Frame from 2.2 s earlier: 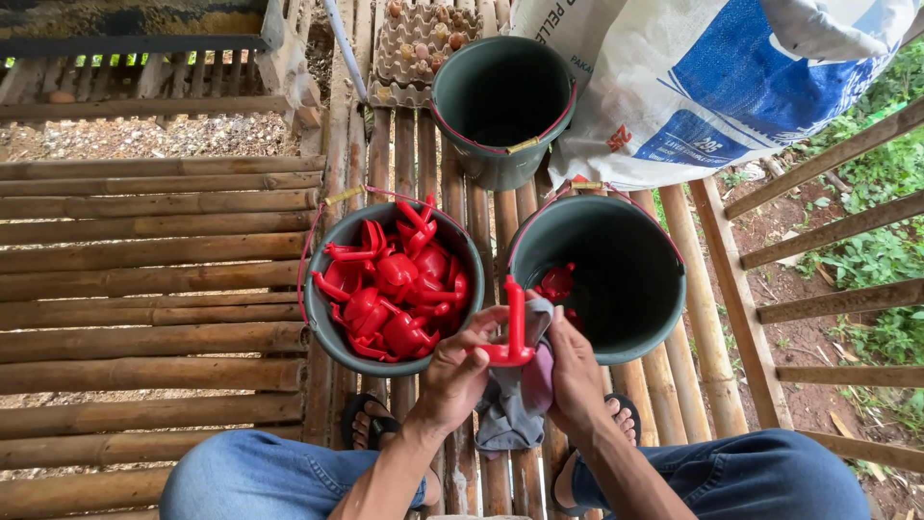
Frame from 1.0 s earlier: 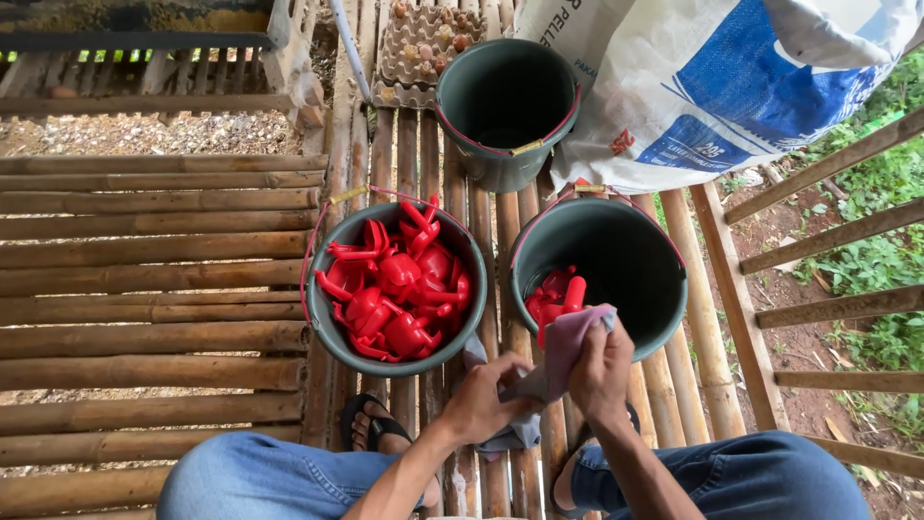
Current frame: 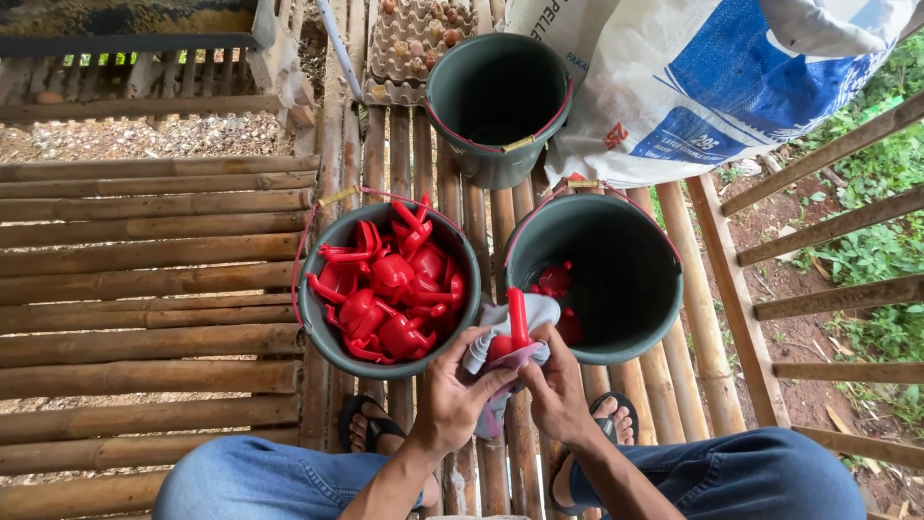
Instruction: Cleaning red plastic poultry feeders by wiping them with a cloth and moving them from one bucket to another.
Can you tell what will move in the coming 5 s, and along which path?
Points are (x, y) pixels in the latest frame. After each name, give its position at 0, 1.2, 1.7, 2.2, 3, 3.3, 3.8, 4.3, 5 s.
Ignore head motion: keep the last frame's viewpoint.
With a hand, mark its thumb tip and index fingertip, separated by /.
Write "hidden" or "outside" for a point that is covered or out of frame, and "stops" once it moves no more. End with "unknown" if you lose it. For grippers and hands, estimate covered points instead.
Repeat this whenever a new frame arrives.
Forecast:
red plastic feeder cup: (511, 341) (485, 332) (497, 340) (510, 341) (507, 330) (509, 338) (508, 345) (506, 338) (503, 332)
grey and pink cloth: (505, 361) (490, 376) (498, 370) (493, 382) (506, 365) (518, 367) (509, 389) (502, 383) (502, 384)
left hand: (517, 372)/(512, 339) (479, 344)/(483, 354) (503, 362)/(491, 347) (453, 349)/(498, 332) (491, 358)/(496, 344) (517, 379)/(517, 375) (470, 350)/(500, 351) (495, 369)/(506, 359) (485, 364)/(491, 348)
right hand: (520, 357)/(522, 363) (500, 357)/(479, 353) (518, 350)/(509, 358) (547, 331)/(519, 340) (563, 325)/(520, 295) (532, 337)/(520, 331) (543, 330)/(513, 324) (530, 337)/(519, 351) (516, 367)/(516, 341)

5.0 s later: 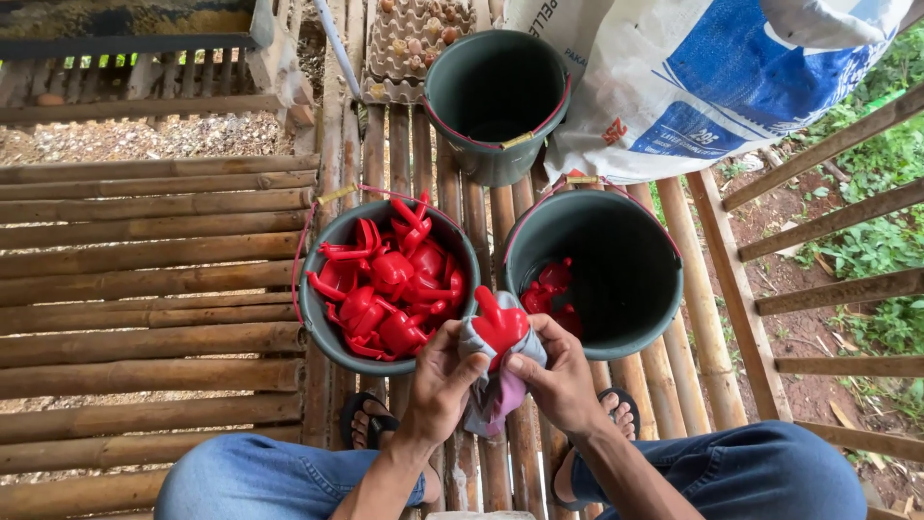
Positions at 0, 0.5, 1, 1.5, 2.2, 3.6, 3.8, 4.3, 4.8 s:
red plastic feeder cup: (498, 326) (487, 330) (498, 326) (523, 316) (460, 331) (440, 335) (462, 352) (478, 375) (468, 367)
left hand: (481, 358)/(487, 342) (465, 346)/(472, 335) (478, 360)/(478, 336) (487, 363)/(484, 338) (469, 349)/(460, 301) (421, 335)/(452, 320) (449, 352)/(475, 351) (489, 383)/(490, 326) (493, 410)/(499, 350)
right hand: (511, 362)/(512, 336) (517, 360)/(503, 324) (515, 360)/(514, 331) (541, 347)/(533, 303) (480, 375)/(461, 356) (522, 374)/(519, 347) (475, 369)/(478, 335) (502, 364)/(511, 386) (495, 361)/(502, 393)

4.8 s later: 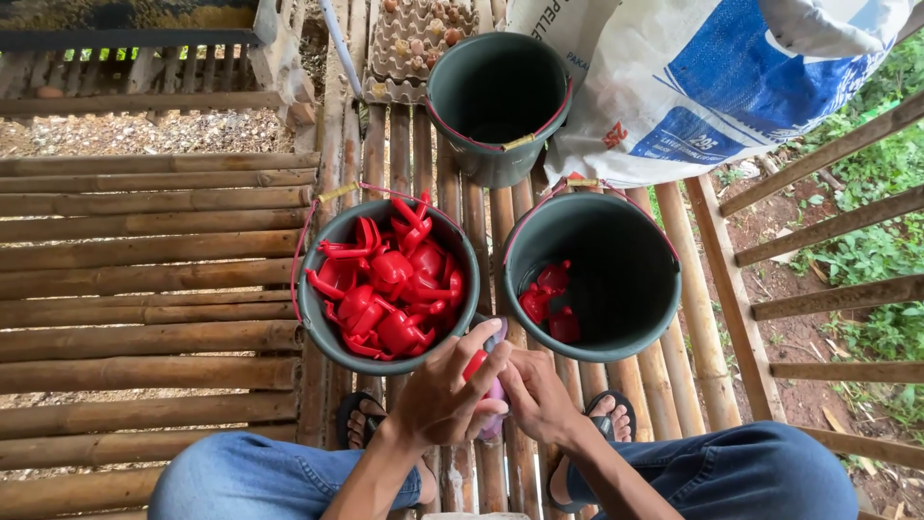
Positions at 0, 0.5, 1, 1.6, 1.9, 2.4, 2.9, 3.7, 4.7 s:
red plastic feeder cup: (474, 365) (468, 362) (505, 383) (503, 347) (510, 341) (523, 333) (525, 327) (509, 330) (506, 329)
grey and pink cloth: (494, 387) (499, 383) (511, 353) (512, 370) (526, 372) (536, 372) (554, 361) (520, 361) (512, 360)
left hand: (498, 409)/(506, 348) (462, 358)/(466, 308) (509, 394)/(501, 365) (523, 368)/(508, 352) (519, 363)/(498, 340) (530, 352)/(518, 338) (525, 344)/(521, 336) (515, 355)/(522, 335) (498, 358)/(515, 343)
right hand: (500, 360)/(506, 392) (505, 355)/(500, 376) (542, 309)/(529, 337) (531, 344)/(522, 350) (561, 332)/(527, 331) (553, 361)/(553, 319) (555, 347)/(568, 329) (525, 354)/(521, 340) (506, 362)/(495, 348)

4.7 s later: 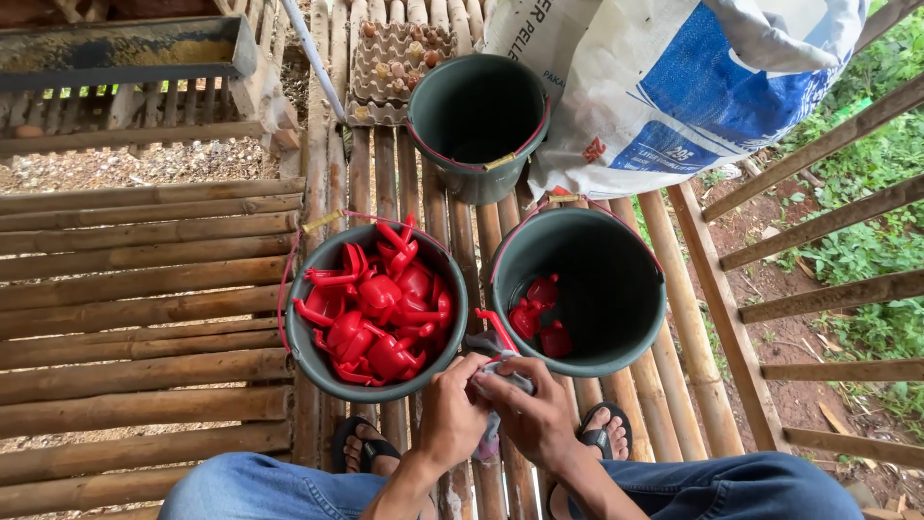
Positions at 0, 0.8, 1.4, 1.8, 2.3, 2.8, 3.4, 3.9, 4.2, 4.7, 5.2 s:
red plastic feeder cup: (491, 355) (489, 365) (495, 358) (502, 359) (502, 360) (497, 363) (491, 356) (491, 367) (486, 358) (491, 368) (467, 348)
grey and pink cloth: (498, 387) (499, 388) (490, 399) (515, 397) (517, 394) (506, 396) (507, 383) (497, 400) (501, 397) (495, 409) (518, 382)
left hand: (484, 385)/(501, 369) (493, 382)/(499, 364) (491, 379)/(496, 373) (488, 370)/(492, 369) (515, 386)/(477, 324) (518, 394)/(485, 327) (493, 380)/(471, 328) (494, 387)/(482, 335) (502, 388)/(476, 324) (496, 389)/(492, 336) (480, 384)/(455, 315)
right hand: (492, 389)/(481, 376) (498, 376)/(489, 362) (489, 382)/(482, 366) (527, 351)/(519, 332) (514, 351)/(509, 333) (511, 355)/(503, 340) (521, 358)/(519, 358) (504, 373)/(480, 362) (519, 369)/(496, 357) (498, 377)/(482, 364) (559, 341)/(549, 346)

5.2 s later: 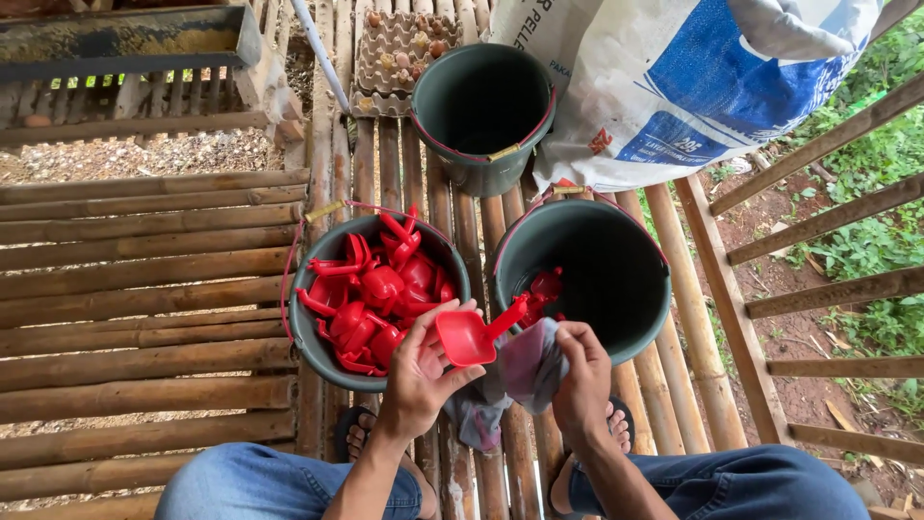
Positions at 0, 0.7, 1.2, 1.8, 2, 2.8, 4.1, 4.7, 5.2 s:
red plastic feeder cup: (468, 337) (490, 375) (483, 381) (488, 402) (478, 387) (464, 366) (482, 399) stops
grey and pink cloth: (520, 373) (496, 386) (503, 373) (493, 369) (486, 375) (492, 390) (483, 408) stops
left hand: (480, 373)/(457, 304) (468, 360)/(508, 344) (462, 357)/(503, 362) (475, 354)/(495, 411) (457, 350)/(486, 381) (442, 346)/(483, 337) (465, 356)/(510, 378) (457, 356)/(495, 384) (456, 371)/(497, 386)
right hand: (561, 332)/(551, 337) (498, 380)/(501, 372) (521, 359)/(529, 347) (481, 405)/(488, 368) (487, 382)/(480, 370) (508, 368)/(497, 360) (488, 387)/(482, 372) (474, 418)/(458, 405) (484, 405)/(470, 396)

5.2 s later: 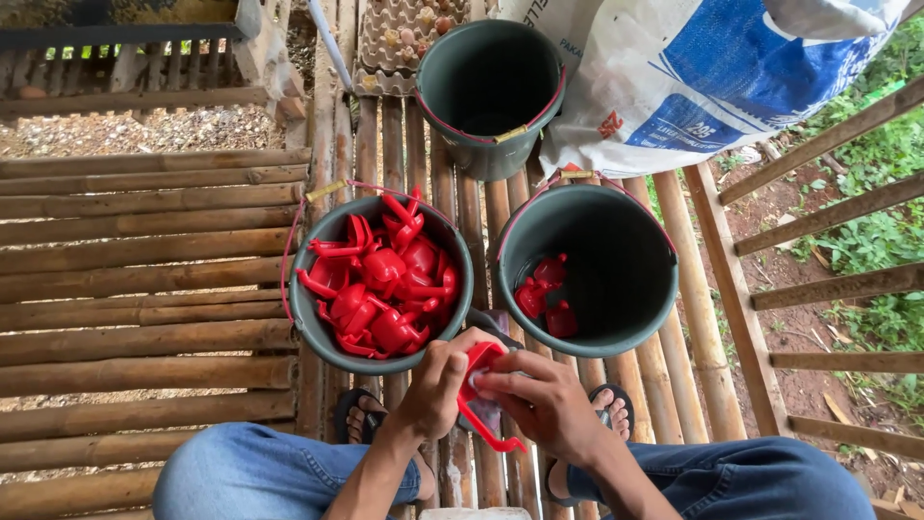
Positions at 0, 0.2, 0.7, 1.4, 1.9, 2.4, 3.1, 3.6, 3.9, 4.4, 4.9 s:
red plastic feeder cup: (479, 381) (477, 363) (460, 329) (460, 329) (469, 344) (467, 333) (484, 323) (540, 315) (582, 285) (545, 264) (545, 264)
grey and pink cloth: (485, 390) (507, 379) (483, 378) (504, 356) (506, 354) (500, 367) (491, 382) (498, 371) (532, 354) (531, 352) (474, 369)
left hand: (459, 357)/(500, 373) (464, 332)/(496, 343) (481, 337)/(458, 309) (466, 342)/(465, 314) (495, 363)/(482, 343) (449, 317)/(461, 303) (455, 315)/(482, 317) (539, 338)/(522, 295) (551, 372)/(537, 338) (510, 347)/(514, 341) (438, 302)/(434, 279)
right hand: (486, 392)/(472, 384) (537, 344)/(530, 353) (466, 435)/(433, 428) (527, 339)/(519, 326) (529, 336)/(515, 323) (526, 325)/(522, 322) (497, 345)/(504, 324) (549, 312)/(540, 306) (597, 267)/(577, 289) (553, 297)/(563, 289) (466, 312)/(473, 297)

